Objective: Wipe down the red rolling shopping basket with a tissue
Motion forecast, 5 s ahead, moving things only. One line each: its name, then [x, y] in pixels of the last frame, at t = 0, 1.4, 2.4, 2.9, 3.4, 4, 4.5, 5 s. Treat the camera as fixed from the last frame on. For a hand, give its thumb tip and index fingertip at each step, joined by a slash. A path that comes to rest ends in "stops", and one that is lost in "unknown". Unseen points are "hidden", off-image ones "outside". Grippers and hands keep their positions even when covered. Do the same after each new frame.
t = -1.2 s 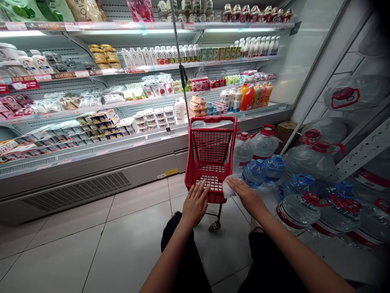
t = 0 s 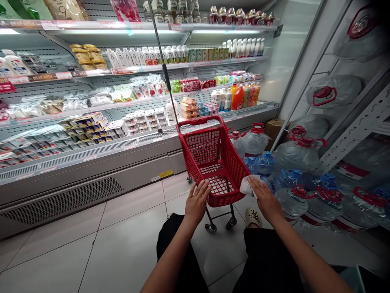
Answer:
red rolling shopping basket: [214, 164] [217, 168] [212, 172] [208, 174] [209, 176] [208, 173] [208, 172] [211, 169]
white tissue: [248, 186] [237, 190] [226, 184] [236, 184] [203, 185] [192, 180] [233, 186] [207, 182]
left hand: [202, 196]/[211, 186] [220, 200]/[230, 186] [213, 195]/[219, 178] [192, 192]/[197, 175] [181, 189]/[184, 171] [183, 189]/[187, 172] [195, 192]/[200, 176] [201, 188]/[203, 172]
right hand: [262, 196]/[250, 179] [241, 205]/[233, 187] [233, 195]/[224, 178] [244, 192]/[235, 176] [212, 193]/[201, 177] [194, 191]/[184, 177] [245, 194]/[235, 180] [212, 188]/[204, 174]

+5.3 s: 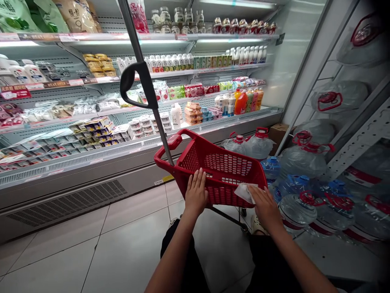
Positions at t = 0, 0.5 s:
white tissue: [245, 192] [223, 189]
left hand: [203, 189]/[205, 172] [217, 196]/[219, 179]
right hand: [259, 202]/[248, 185] [229, 197]/[219, 181]

